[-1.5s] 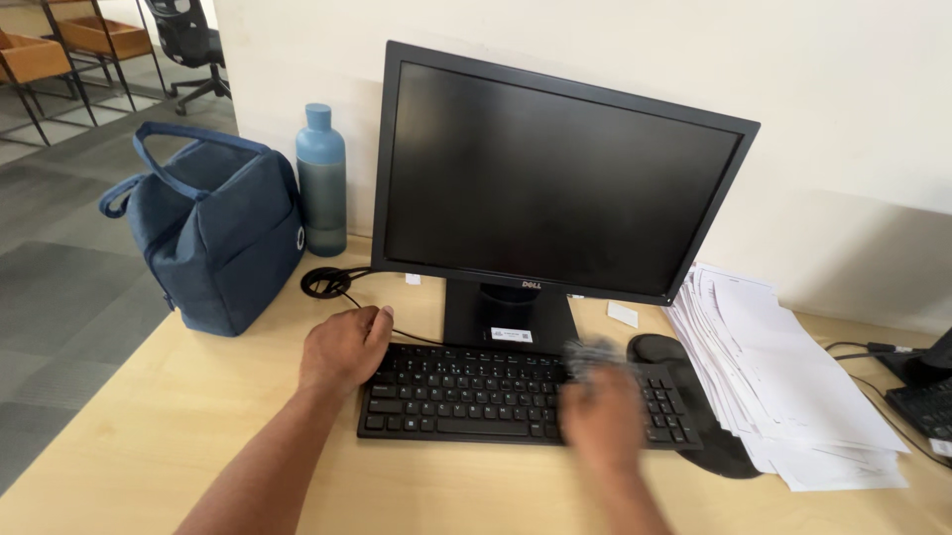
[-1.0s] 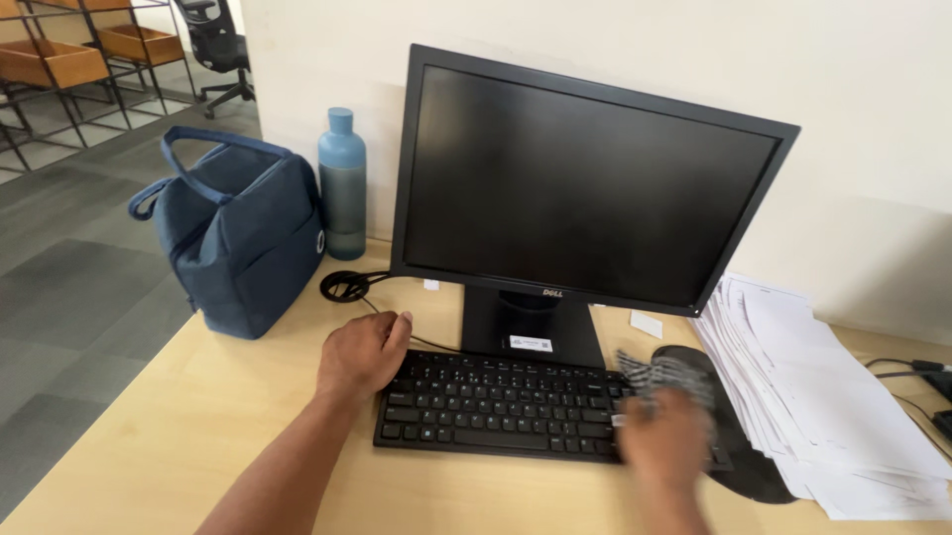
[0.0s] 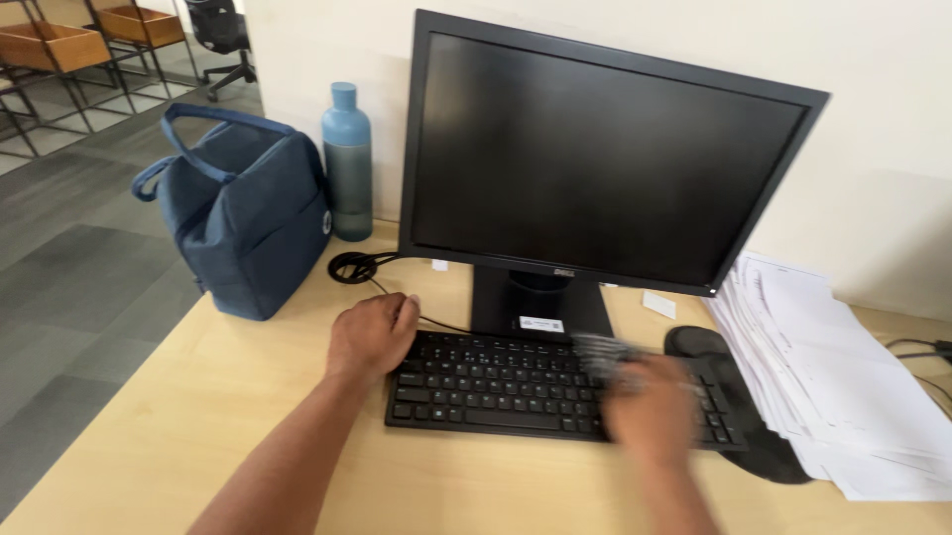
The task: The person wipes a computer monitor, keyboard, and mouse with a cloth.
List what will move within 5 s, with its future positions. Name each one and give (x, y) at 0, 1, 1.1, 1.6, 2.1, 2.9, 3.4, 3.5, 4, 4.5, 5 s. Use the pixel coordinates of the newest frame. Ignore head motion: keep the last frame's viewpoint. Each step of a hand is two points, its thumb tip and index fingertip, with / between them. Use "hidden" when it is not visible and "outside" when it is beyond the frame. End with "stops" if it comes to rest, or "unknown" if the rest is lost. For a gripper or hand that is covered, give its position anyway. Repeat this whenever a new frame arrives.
black-and-white checkered cloth: (610, 360) (652, 378) (719, 397) (620, 364) (630, 368) (667, 369) (698, 368) (678, 361) (706, 372) (834, 160) (774, 123)
right hand: (621, 372)/(626, 362) (639, 414)/(640, 380) (698, 402)/(715, 382) (616, 383)/(615, 359) (618, 370)/(613, 359) (669, 375)/(676, 354) (693, 378)/(695, 349) (674, 379)/(678, 345) (695, 379)/(690, 353) (908, 134)/(890, 135) (757, 38)/(772, 88)

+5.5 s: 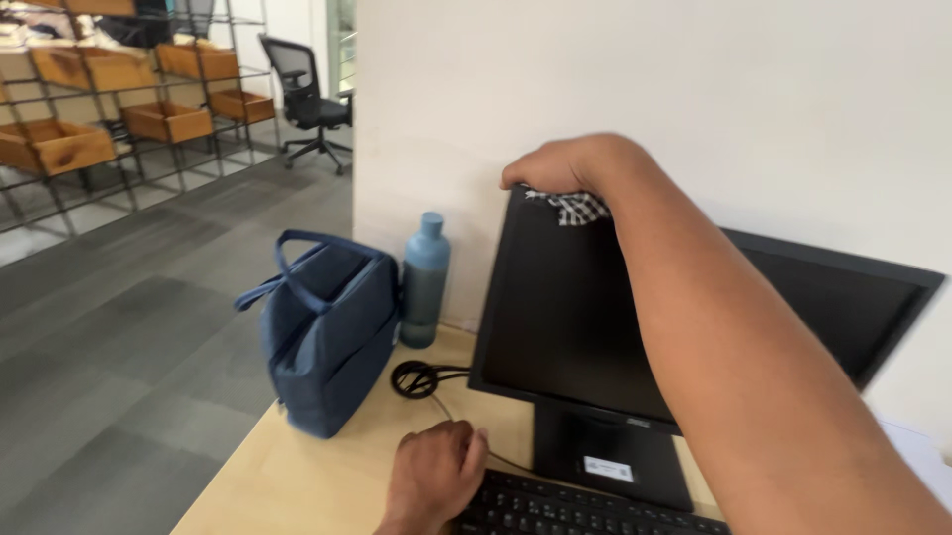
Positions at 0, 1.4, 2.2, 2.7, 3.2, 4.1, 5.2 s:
black-and-white checkered cloth: (574, 207) (517, 388) (730, 456) (874, 387) (774, 450) (668, 307) (655, 391)
left hand: (480, 433)/(467, 451) (447, 412)/(433, 387) (458, 427)/(458, 419) (471, 429)/(468, 422) (472, 431)/(468, 433) stops
right hand: (508, 186)/(528, 187) (511, 419)/(496, 384) (757, 473)/(748, 449) (929, 392)/(913, 373) (841, 416)/(795, 421) (629, 193)/(635, 216) (585, 434)/(618, 377)

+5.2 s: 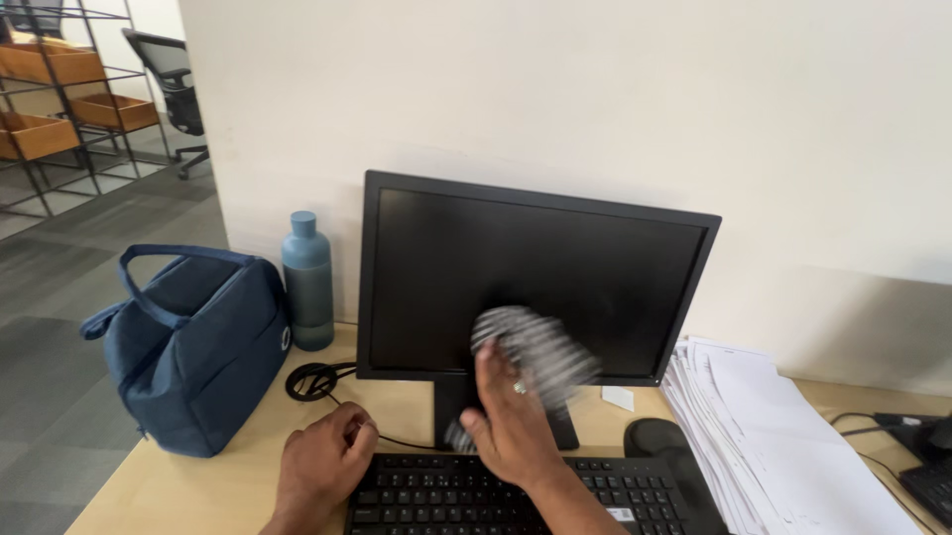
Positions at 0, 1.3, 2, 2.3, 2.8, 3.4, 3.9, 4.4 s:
black-and-white checkered cloth: (530, 357) (592, 372) (414, 327) (458, 439) (534, 418) (491, 409) (549, 402) (574, 400)
right hand: (473, 407)/(497, 349) (556, 389)/(584, 388) (388, 363)/(393, 348) (443, 471)/(443, 454) (509, 457)/(513, 436) (393, 390)/(434, 364) (492, 413)/(542, 388) (491, 392)/(520, 374)

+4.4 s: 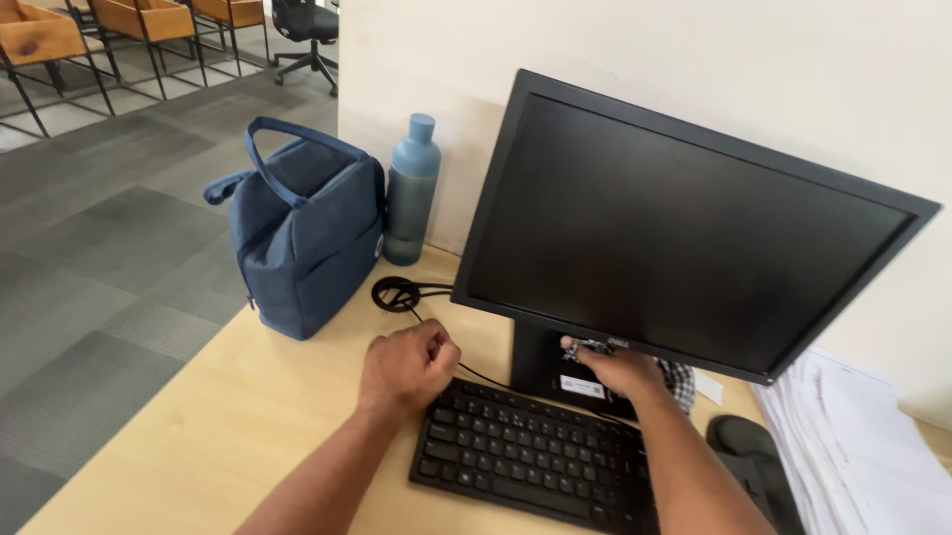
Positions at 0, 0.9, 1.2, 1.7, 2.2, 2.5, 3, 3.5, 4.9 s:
black-and-white checkered cloth: (654, 374) (655, 378) (636, 369) outside outside (736, 490) outside outside outside
left hand: (448, 346)/(442, 350) (448, 345)/(440, 350) (446, 343)/(441, 342) (441, 339)/(438, 334) (424, 335)/(428, 333) (431, 357)/(430, 345) (459, 529)/(384, 487) outside/(411, 503) outside
right hand: (568, 346)/(596, 335) (589, 356)/(623, 349) (631, 375)/(639, 370) outside outside (710, 513)/(726, 473) outside outside outside

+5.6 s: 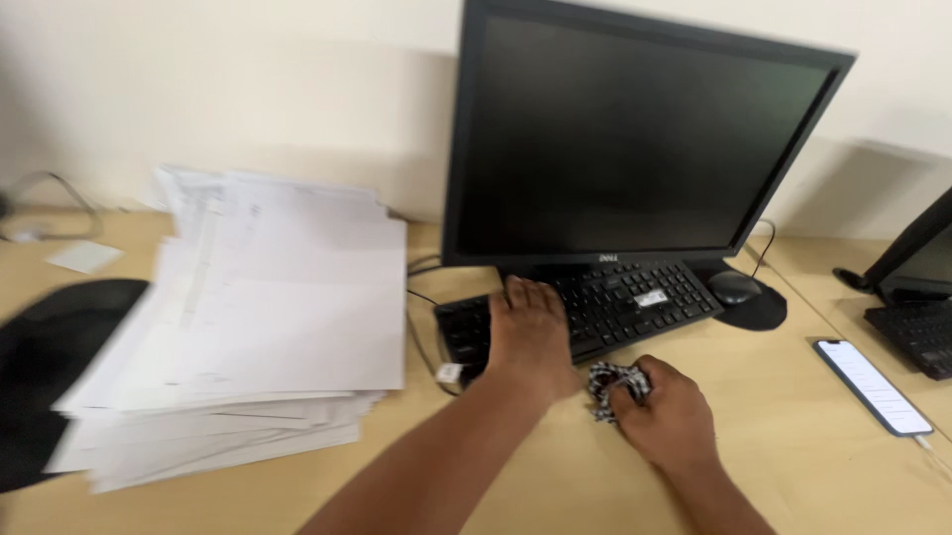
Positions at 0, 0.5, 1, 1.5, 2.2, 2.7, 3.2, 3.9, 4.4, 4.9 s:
black-and-white checkered cloth: (614, 386) (606, 377) (606, 369) (689, 311) (710, 279) (707, 284) (595, 269) (617, 267) stops
black keyboard with white sticker: (586, 314) (594, 326) (599, 305) (662, 288) stops
black cable with white tag: (431, 364) (431, 364) (431, 364) (431, 364) (431, 364) (431, 364) (502, 250) (454, 253) (450, 255) (458, 254)
left hand: (584, 373)/(534, 273) (541, 362)/(557, 269) (554, 357)/(546, 261) (584, 359)/(503, 301) (575, 367)/(504, 309) (577, 361)/(508, 301) (544, 274)/(520, 252) (461, 255)/(443, 263) (438, 249)/(440, 246) (443, 234)/(444, 231)
right hand: (614, 384)/(633, 384) (604, 378)/(625, 371) (603, 373)/(622, 360) (694, 321)/(705, 300) (701, 298)/(716, 284) (694, 309)/(711, 290) (579, 299)/(579, 271) (607, 296)/(613, 269) stops

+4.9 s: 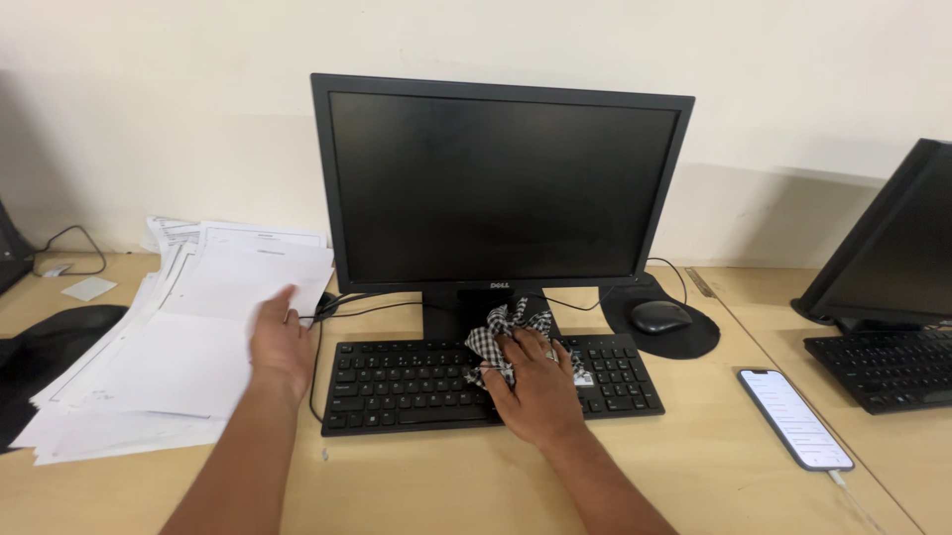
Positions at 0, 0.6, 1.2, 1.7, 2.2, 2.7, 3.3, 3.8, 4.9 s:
black-and-white checkered cloth: (509, 336) (458, 339) (607, 336) (490, 335) (656, 342) (443, 367) (388, 356) (664, 357) (435, 380)
left hand: (284, 294)/(303, 286) (343, 337)/(356, 341) (362, 357)/(370, 349) (354, 356)/(367, 350) stops
right hand: (487, 369)/(502, 338) (452, 364)/(452, 353) (595, 343)/(606, 337) (457, 385)/(466, 363) (634, 361)/(652, 353) (429, 420)/(422, 396) (392, 422)/(388, 397) (606, 379)/(603, 362) (440, 457)/(450, 432)

